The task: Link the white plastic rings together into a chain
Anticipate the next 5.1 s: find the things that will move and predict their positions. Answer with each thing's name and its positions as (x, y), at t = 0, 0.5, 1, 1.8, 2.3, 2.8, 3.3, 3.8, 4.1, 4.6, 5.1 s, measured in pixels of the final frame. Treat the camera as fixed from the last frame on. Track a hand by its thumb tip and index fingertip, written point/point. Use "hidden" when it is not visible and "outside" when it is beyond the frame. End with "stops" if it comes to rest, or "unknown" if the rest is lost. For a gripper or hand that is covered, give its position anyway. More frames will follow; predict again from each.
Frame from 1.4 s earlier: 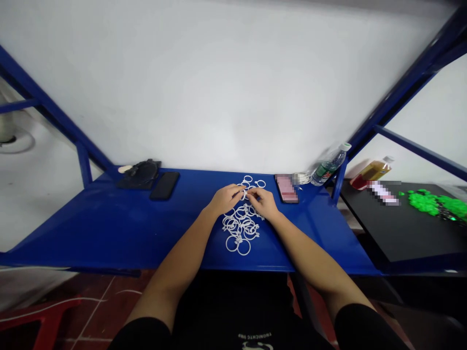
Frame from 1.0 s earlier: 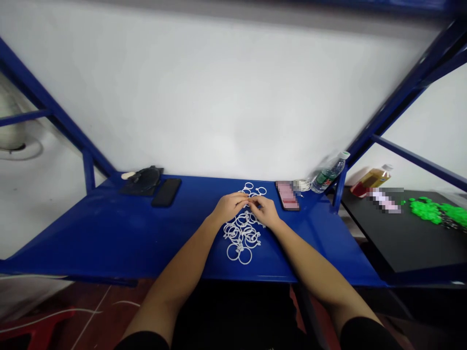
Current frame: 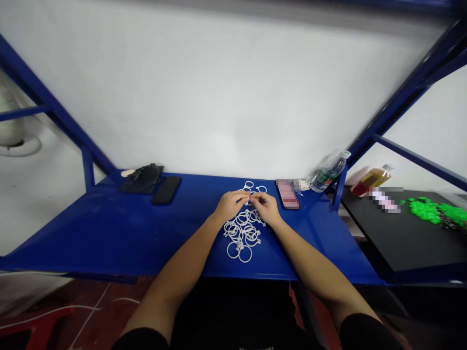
white plastic ring: (248, 199) (241, 189) (240, 192) (240, 192) (240, 192) (240, 192) (240, 192) hidden hidden hidden hidden
white plastic ring: hidden hidden hidden hidden hidden hidden (247, 210) (248, 205) stops
left hand: (248, 197)/(251, 196) (243, 193)/(245, 189) (237, 211)/(237, 207) (245, 198)/(248, 192) (249, 200)/(251, 195) (245, 210)/(248, 210) (242, 209)/(246, 210) (241, 204)/(243, 203) (245, 198)/(247, 197) stops

